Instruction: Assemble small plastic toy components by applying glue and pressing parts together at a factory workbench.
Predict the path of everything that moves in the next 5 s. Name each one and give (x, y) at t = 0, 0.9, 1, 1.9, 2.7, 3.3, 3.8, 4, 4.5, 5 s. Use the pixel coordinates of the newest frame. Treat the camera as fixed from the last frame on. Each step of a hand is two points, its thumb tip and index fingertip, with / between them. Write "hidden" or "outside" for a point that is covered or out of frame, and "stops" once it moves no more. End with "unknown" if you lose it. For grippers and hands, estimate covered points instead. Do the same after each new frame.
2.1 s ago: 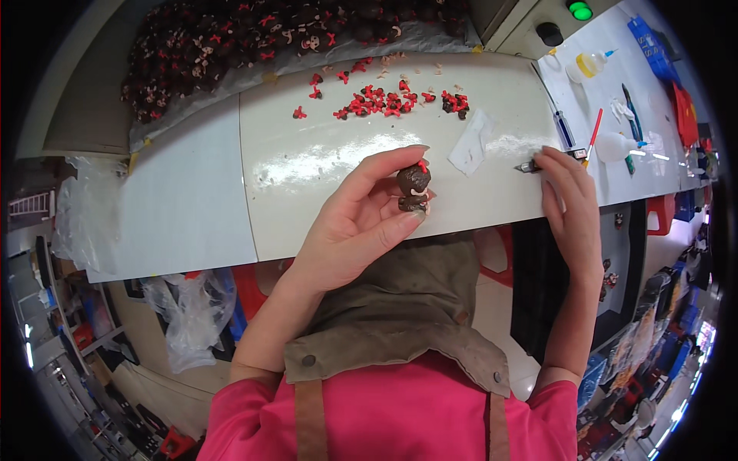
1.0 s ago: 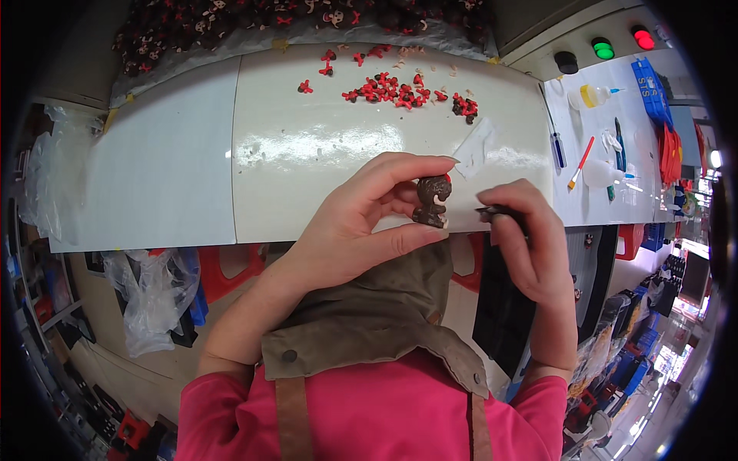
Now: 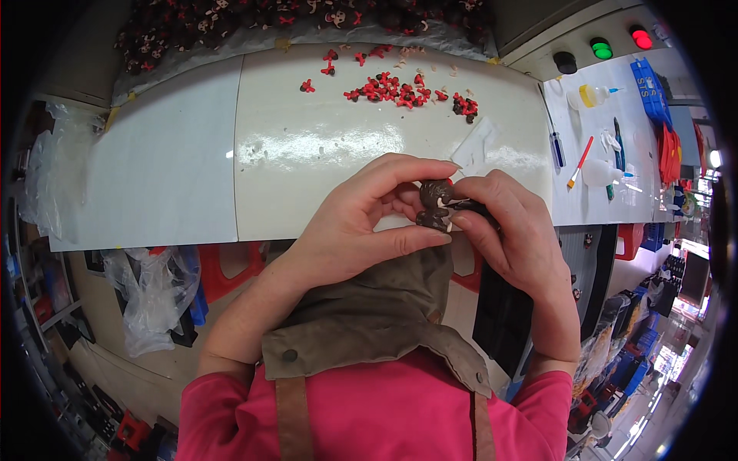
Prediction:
brown toy figurine with red bow: (435, 205) (436, 208) (437, 209) (436, 209) (436, 209) (435, 208) (436, 210) (436, 211) (448, 261) (442, 287)
small metal utility knife: (476, 209) (476, 215) (482, 220) (471, 209) (471, 212) (485, 217) (473, 216) (472, 218) (498, 276) (463, 292)
right hand: (462, 219)/(462, 189) (454, 222)/(462, 199) (460, 222)/(470, 200) (456, 221)/(462, 194) (457, 223)/(468, 198) (473, 226)/(476, 204) (458, 228)/(466, 203) (466, 225)/(470, 200) (489, 278)/(480, 269) (449, 301)/(457, 288)

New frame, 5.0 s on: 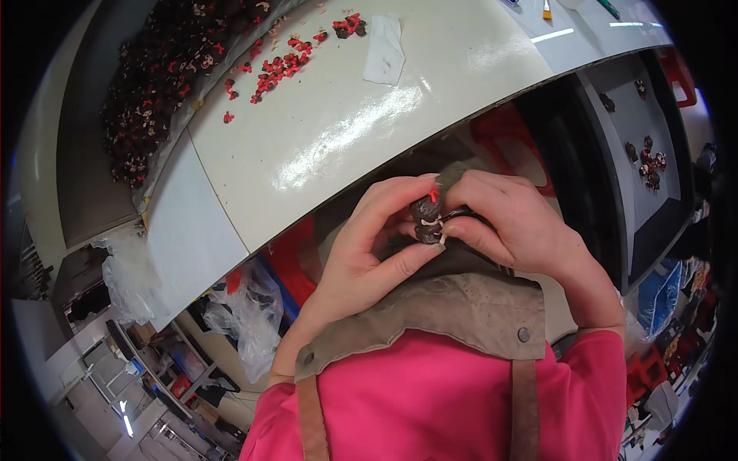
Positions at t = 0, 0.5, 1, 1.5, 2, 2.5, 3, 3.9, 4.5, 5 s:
brown toy figurine with red bow: (428, 217) (428, 213) (427, 211) (424, 207) (425, 208) (423, 206) (423, 205) (422, 206) (414, 202) (412, 200)
small metal utility knife: (461, 212) (460, 210) (457, 208) (452, 202) (452, 202) (453, 200) (459, 199) (457, 205) (452, 195) (455, 194)
left hand: (431, 252)/(426, 180) (431, 247)/(426, 175) (432, 247)/(425, 171) (429, 240)/(420, 167) (433, 241)/(424, 167) (431, 241)/(418, 166) (428, 240)/(418, 164) (431, 240)/(419, 166) (426, 236)/(411, 163) (424, 236)/(405, 158)
right hand: (451, 229)/(455, 210) (453, 226)/(459, 203) (452, 224)/(458, 202) (450, 215)/(460, 196) (449, 218)/(463, 201) (449, 217)/(459, 201) (460, 212)/(458, 192) (457, 220)/(456, 194) (451, 213)/(450, 189) (455, 209)/(452, 188)

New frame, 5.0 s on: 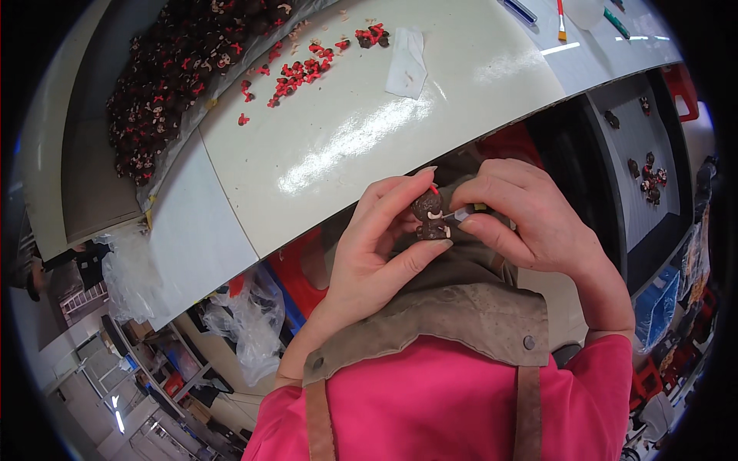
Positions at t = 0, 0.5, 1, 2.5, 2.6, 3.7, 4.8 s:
brown toy figurine with red bow: (430, 214) (431, 217) (432, 215) (424, 211) (424, 213) (385, 237) (389, 231)
small metal utility knife: (470, 210) (467, 212) (466, 210) (459, 203) (461, 203) (436, 200) (460, 227)
left hand: (439, 249)/(425, 173) (441, 249)/(431, 176) (440, 246)/(431, 178) (431, 242)/(420, 170) (429, 244)/(418, 172) (350, 227)/(389, 210) (343, 211)/(404, 201)
right hand: (470, 225)/(468, 204) (464, 229)/(467, 208) (465, 228)/(467, 208) (458, 216)/(459, 193) (456, 215)/(456, 192) (393, 211)/(387, 194) (419, 242)/(405, 202)

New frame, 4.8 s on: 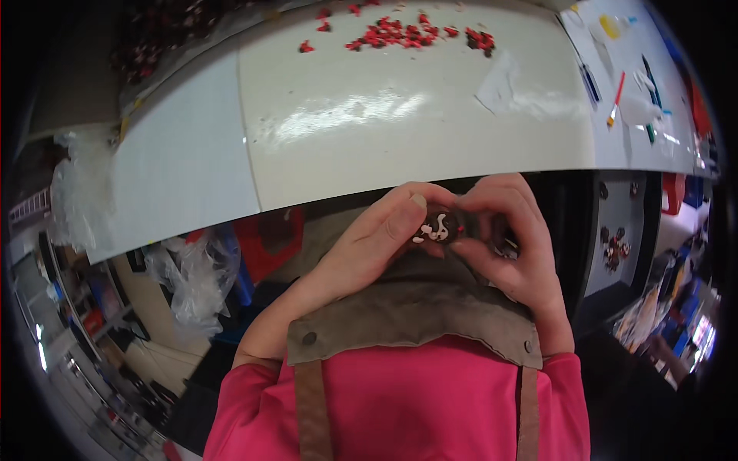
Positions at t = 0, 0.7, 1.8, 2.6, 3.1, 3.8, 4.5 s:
brown toy figurine with red bow: (437, 226) (445, 242) (446, 239) (438, 235) (449, 240) (430, 247) (431, 245)
small metal utility knife: (505, 244) (493, 258) (496, 258) (487, 254) (501, 254) (505, 236) (455, 252)
left hand: (413, 192)/(452, 201) (425, 210)/(455, 224) (424, 214)/(448, 215) (415, 245)/(442, 213) (428, 242)/(447, 209) (417, 272)/(434, 209) (423, 279)/(432, 215)
right hand: (456, 245)/(466, 205) (442, 263)/(464, 235) (444, 257)/(466, 230) (439, 252)/(457, 224) (449, 256)/(464, 224) (486, 245)/(478, 225) (457, 258)/(451, 251)

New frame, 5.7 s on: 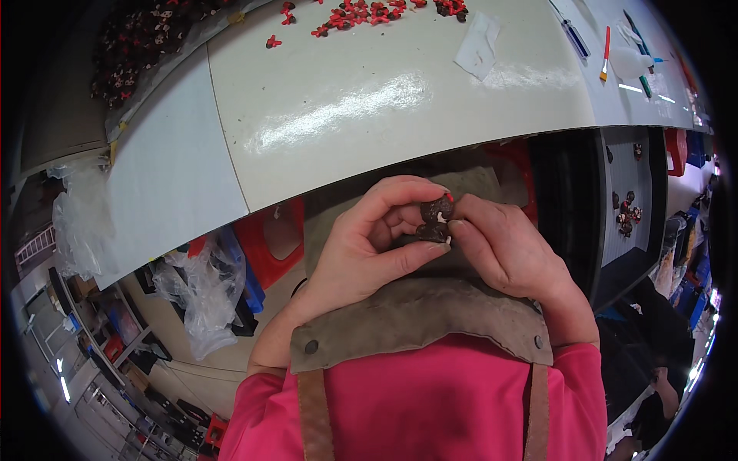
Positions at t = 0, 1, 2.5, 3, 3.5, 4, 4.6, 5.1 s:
small metal utility knife: (454, 221) (463, 220) (459, 219) (460, 219) (461, 220) (462, 222) (460, 217) (476, 214)
right hand: (460, 228)/(457, 224) (460, 228)/(462, 219) (452, 227)/(460, 218) (453, 226)/(460, 217) (455, 226)/(465, 216) (459, 229)/(467, 220) (458, 224)/(466, 214) (479, 216)/(467, 217)

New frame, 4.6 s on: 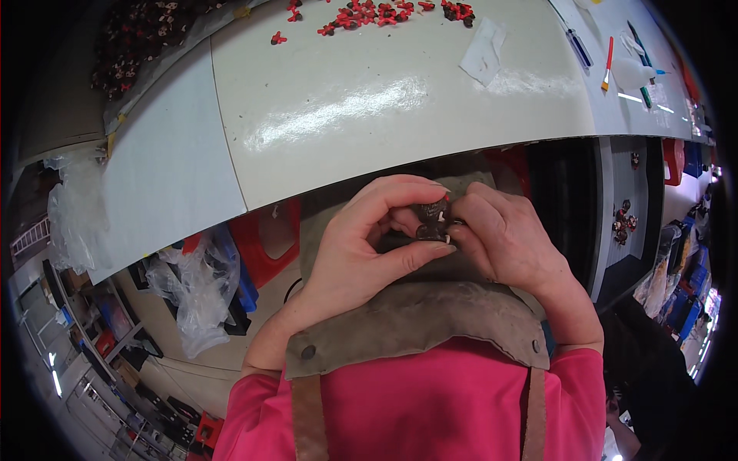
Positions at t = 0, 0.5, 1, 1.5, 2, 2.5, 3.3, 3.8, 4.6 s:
small metal utility knife: (458, 222) (474, 220) (457, 221) (451, 222) (447, 224) (455, 229) (467, 237) (463, 234) (459, 229)
right hand: (456, 229)/(464, 219) (476, 222)/(465, 222) (458, 231)/(453, 221) (451, 229)/(454, 221) (448, 235)/(452, 229) (456, 233)/(448, 242) (459, 248)/(457, 232) (455, 246)/(457, 230) (451, 241)/(457, 225)

